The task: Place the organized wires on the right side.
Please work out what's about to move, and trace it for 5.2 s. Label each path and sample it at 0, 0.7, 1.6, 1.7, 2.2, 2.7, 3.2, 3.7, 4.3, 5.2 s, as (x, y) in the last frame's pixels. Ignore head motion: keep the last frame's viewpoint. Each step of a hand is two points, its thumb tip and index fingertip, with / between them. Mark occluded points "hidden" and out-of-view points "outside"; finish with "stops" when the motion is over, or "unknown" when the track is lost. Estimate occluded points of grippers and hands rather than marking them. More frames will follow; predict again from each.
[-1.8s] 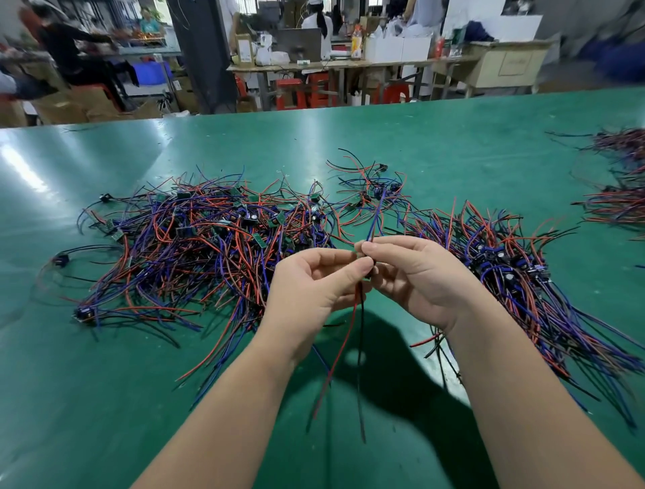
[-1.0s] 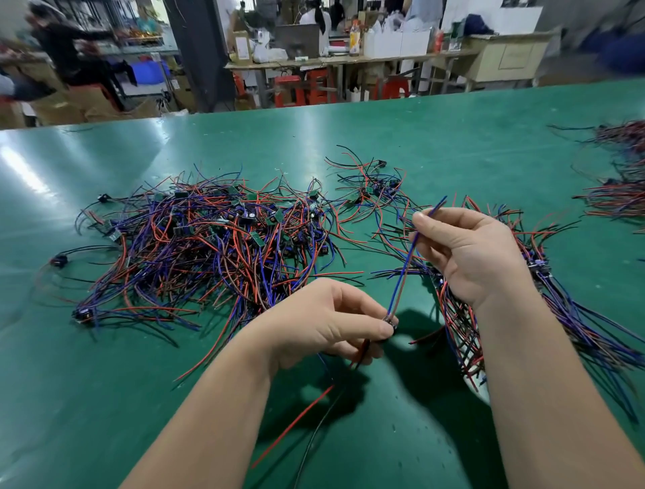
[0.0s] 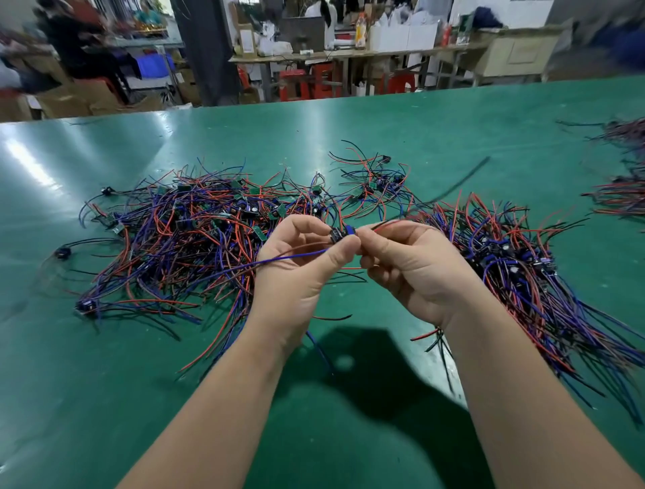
small circuit board with colored wires: (344, 234) (375, 300) (347, 272) (347, 265) (460, 257) hidden hidden hidden hidden hidden
small circuit board with colored wires: hidden hidden hidden hidden hidden (293, 266) (300, 240) (351, 299) (325, 229) (387, 309)
left hand: (361, 246)/(330, 236) (384, 292)/(377, 301) (351, 261)/(346, 276) (346, 253)/(349, 271) (280, 262)/(276, 246) (307, 251)/(296, 258) (303, 219)/(307, 221) (394, 309)/(394, 306) (330, 229)/(332, 217) (400, 321)/(391, 296)
right hand: (360, 239)/(358, 245) (375, 242)/(383, 242) (338, 282)/(343, 259) (336, 276)/(343, 261) (463, 241)/(463, 237) (397, 236)/(391, 231) (379, 223)/(365, 230) (358, 254)/(364, 239) (367, 227)/(356, 251) (415, 211)/(422, 216)

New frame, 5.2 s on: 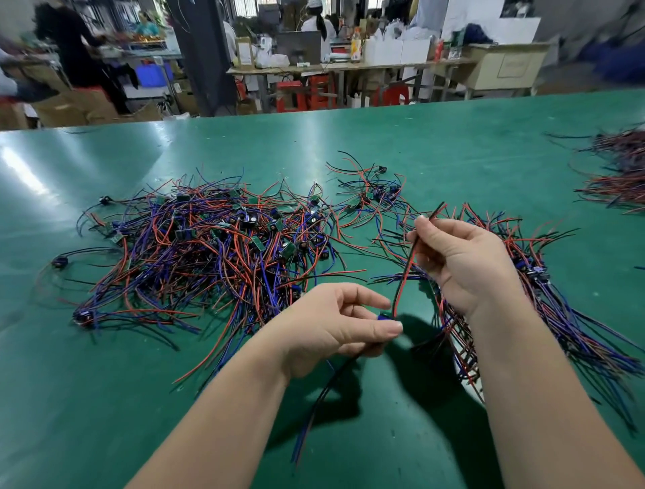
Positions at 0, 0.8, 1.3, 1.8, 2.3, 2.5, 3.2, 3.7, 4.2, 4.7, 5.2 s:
small circuit board with colored wires: (385, 319) (310, 245) (359, 258) (363, 272) (403, 339) (398, 329) (379, 238) hidden hidden hidden hidden
small circuit board with colored wires: hidden hidden hidden hidden hidden hidden hidden hidden (289, 264) (289, 208) (364, 249)
left hand: (398, 330)/(389, 305) (331, 252)/(317, 246) (386, 279)/(350, 263) (376, 285)/(361, 276) (409, 356)/(396, 344) (406, 346)/(392, 333) (343, 259)/(364, 258) (283, 265)/(272, 256) (282, 261)/(277, 268) (287, 219)/(292, 225) (369, 269)/(379, 276)
right hand: (411, 221)/(418, 227) (355, 276)/(346, 258) (367, 237)/(357, 234) (359, 249)/(355, 244) (424, 216)/(425, 222) (428, 217)/(421, 221) (377, 242)/(370, 228) (424, 236)/(433, 205) (355, 268)/(348, 252) (358, 250)/(344, 241) (368, 237)/(356, 222)

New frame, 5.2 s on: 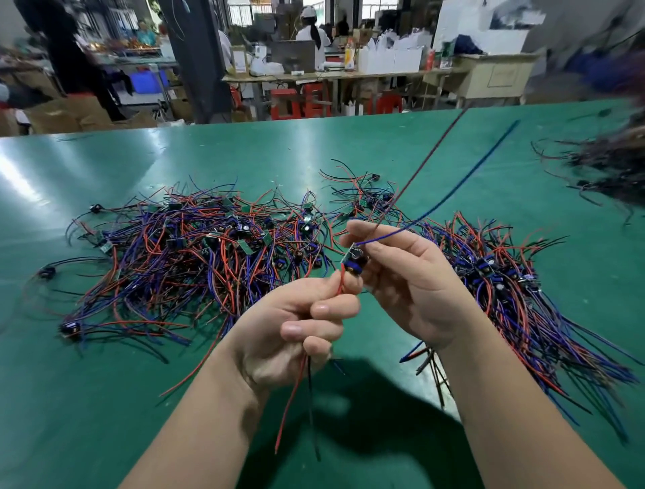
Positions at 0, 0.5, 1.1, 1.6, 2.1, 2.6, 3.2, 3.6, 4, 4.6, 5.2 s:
small circuit board with colored wires: (355, 260) (352, 283) (369, 350) (329, 281) (350, 273) (363, 316) (317, 286) (342, 266) hidden hidden hidden
small circuit board with colored wires: hidden hidden hidden hidden hidden hidden hidden hidden hidden (289, 249) (326, 279)
left hand: (359, 280)/(369, 287) (357, 282)/(359, 289) (378, 361)/(383, 352) (349, 297)/(326, 267) (364, 290)/(345, 270) (374, 318)/(369, 320) (324, 267)/(324, 282) (324, 254)/(344, 267) (289, 282)/(281, 266) (284, 221)/(286, 235) (348, 256)/(319, 248)
right hand: (359, 247)/(346, 232) (343, 263)/(338, 274) (397, 236)/(416, 235) (388, 247)/(387, 246) (354, 257)/(345, 258) (370, 246)/(380, 246) (350, 266)/(352, 241) (340, 268)/(341, 260) (446, 247)/(467, 214) (348, 265)/(335, 263) (322, 274)/(322, 275)

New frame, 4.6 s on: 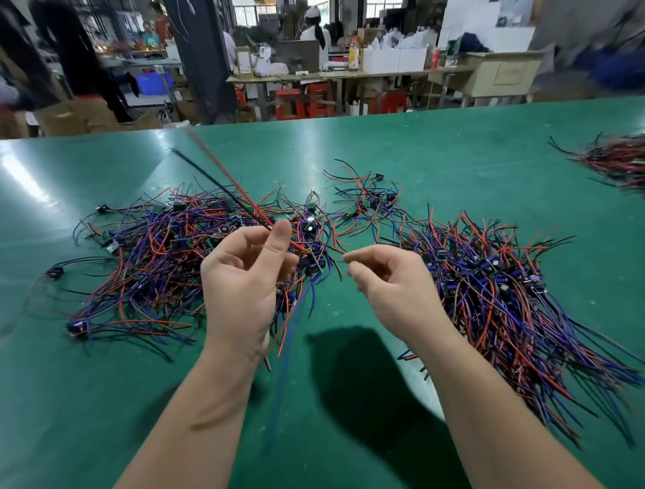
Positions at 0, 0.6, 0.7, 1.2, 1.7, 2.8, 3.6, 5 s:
small circuit board with colored wires: (292, 250) (329, 281) (336, 283) (365, 297) (349, 277) (380, 320) (387, 246) (468, 255)
left hand: (287, 222)/(289, 237) (351, 258)/(322, 249) (353, 268)/(334, 263) (372, 311)/(368, 298) (359, 282)/(368, 286) (389, 333)/(382, 326) (334, 250)/(346, 256) (357, 311)/(350, 311)
right hand: (351, 266)/(339, 264) (325, 275)/(325, 276) (334, 265)/(336, 265) (421, 223)/(432, 224) (381, 255)/(379, 246) (407, 233)/(411, 235) (381, 245)/(375, 232) (333, 267)/(330, 250)

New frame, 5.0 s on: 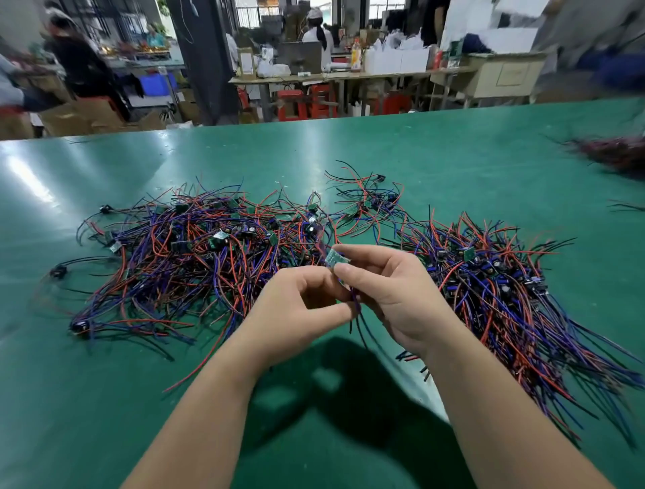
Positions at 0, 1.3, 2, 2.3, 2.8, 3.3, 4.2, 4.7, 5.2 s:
small circuit board with colored wires: (338, 262) (308, 261) (349, 326) (346, 360) (322, 247) (361, 283) (339, 283) hidden hidden
left hand: (357, 311)/(350, 312) (298, 246)/(343, 256) (361, 317)/(363, 319) (368, 360)/(368, 344) (316, 254)/(332, 244) (352, 283)/(356, 278) (342, 282)/(336, 284) (283, 320)/(296, 288) (261, 230)/(254, 236)
right hand: (334, 268)/(330, 251) (335, 259)/(321, 260) (383, 241)/(386, 238) (399, 231)/(414, 235) (326, 291)/(327, 268) (360, 263)/(348, 274) (334, 300)/(336, 271) (434, 241)/(449, 211) (380, 260)/(368, 257)

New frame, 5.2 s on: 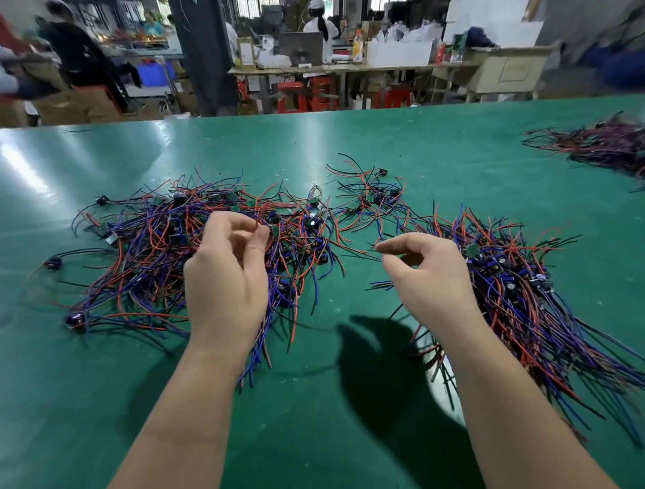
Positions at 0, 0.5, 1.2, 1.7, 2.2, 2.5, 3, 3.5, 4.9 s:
small circuit board with colored wires: (258, 242) (295, 273) (341, 267) (355, 271) (359, 271) (358, 285) (378, 363) (332, 264) (371, 281)
left hand: (263, 222)/(256, 229) (265, 208)/(264, 217) (302, 240)/(290, 199) (320, 272)/(348, 190) (305, 250)/(291, 239) (359, 276)/(358, 284) (390, 380)/(401, 367) (328, 271)/(325, 258) (372, 273)/(364, 266)
right hand: (384, 255)/(372, 252) (330, 265)/(316, 263) (321, 268)/(330, 258) (327, 266)/(325, 264) (349, 248)/(347, 251) (352, 265)/(354, 264) (393, 236)/(399, 240) (356, 283)/(352, 266) (370, 248)/(370, 252)

